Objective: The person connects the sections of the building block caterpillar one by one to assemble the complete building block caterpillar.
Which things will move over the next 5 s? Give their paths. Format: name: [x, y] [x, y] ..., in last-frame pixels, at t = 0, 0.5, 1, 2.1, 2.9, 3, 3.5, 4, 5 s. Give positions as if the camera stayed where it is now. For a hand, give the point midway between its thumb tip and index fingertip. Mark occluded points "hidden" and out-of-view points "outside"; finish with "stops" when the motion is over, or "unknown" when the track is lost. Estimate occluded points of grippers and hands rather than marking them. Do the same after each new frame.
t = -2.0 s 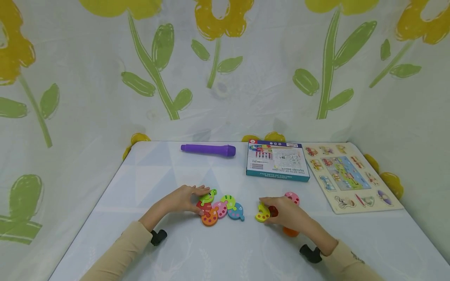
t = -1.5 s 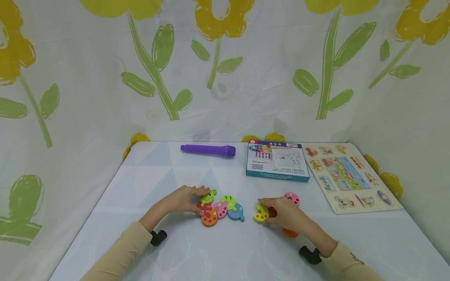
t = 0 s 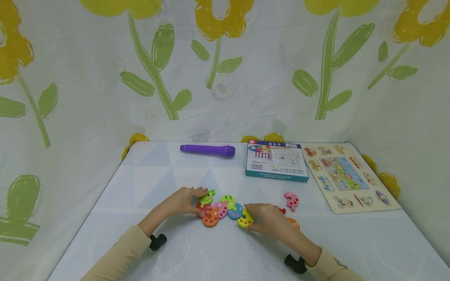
red caterpillar block: [283, 210] [283, 210] [283, 210] hidden [277, 214] [277, 214] [277, 213] [275, 213] [264, 211]
right hand: [244, 220] [245, 220] [248, 220] [251, 219] [266, 217] [268, 216] [273, 218] [272, 217] [261, 213]

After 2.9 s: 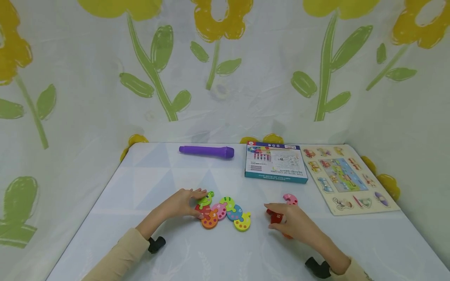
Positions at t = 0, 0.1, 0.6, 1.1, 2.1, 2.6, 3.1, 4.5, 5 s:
red caterpillar block: [275, 216] [275, 215] [275, 215] [274, 215] [263, 212] [257, 211] [253, 213] stops
right hand: [264, 219] [267, 218] [272, 219] [271, 219] [260, 215] [254, 213] [251, 215] [252, 214] [259, 213]

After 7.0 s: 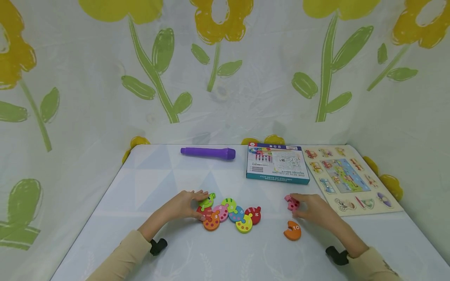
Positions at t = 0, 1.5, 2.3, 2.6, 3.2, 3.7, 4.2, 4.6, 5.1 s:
pink caterpillar block: [292, 203] [268, 204] [262, 207] stops
right hand: [290, 207] [266, 207] [260, 211] stops

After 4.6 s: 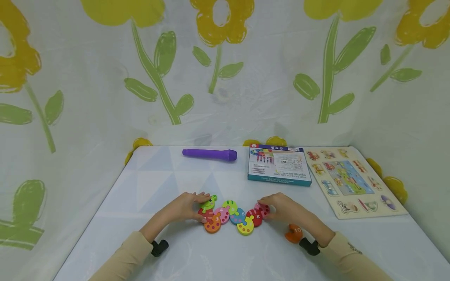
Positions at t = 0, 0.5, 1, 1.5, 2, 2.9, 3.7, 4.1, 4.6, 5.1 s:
orange caterpillar block: [295, 233] [295, 233] [295, 233] [295, 233] [294, 233] [286, 229] [275, 223] [272, 220] stops
right hand: [259, 213] [259, 213] [261, 213] [274, 218] [287, 229] [283, 229] [271, 223] stops

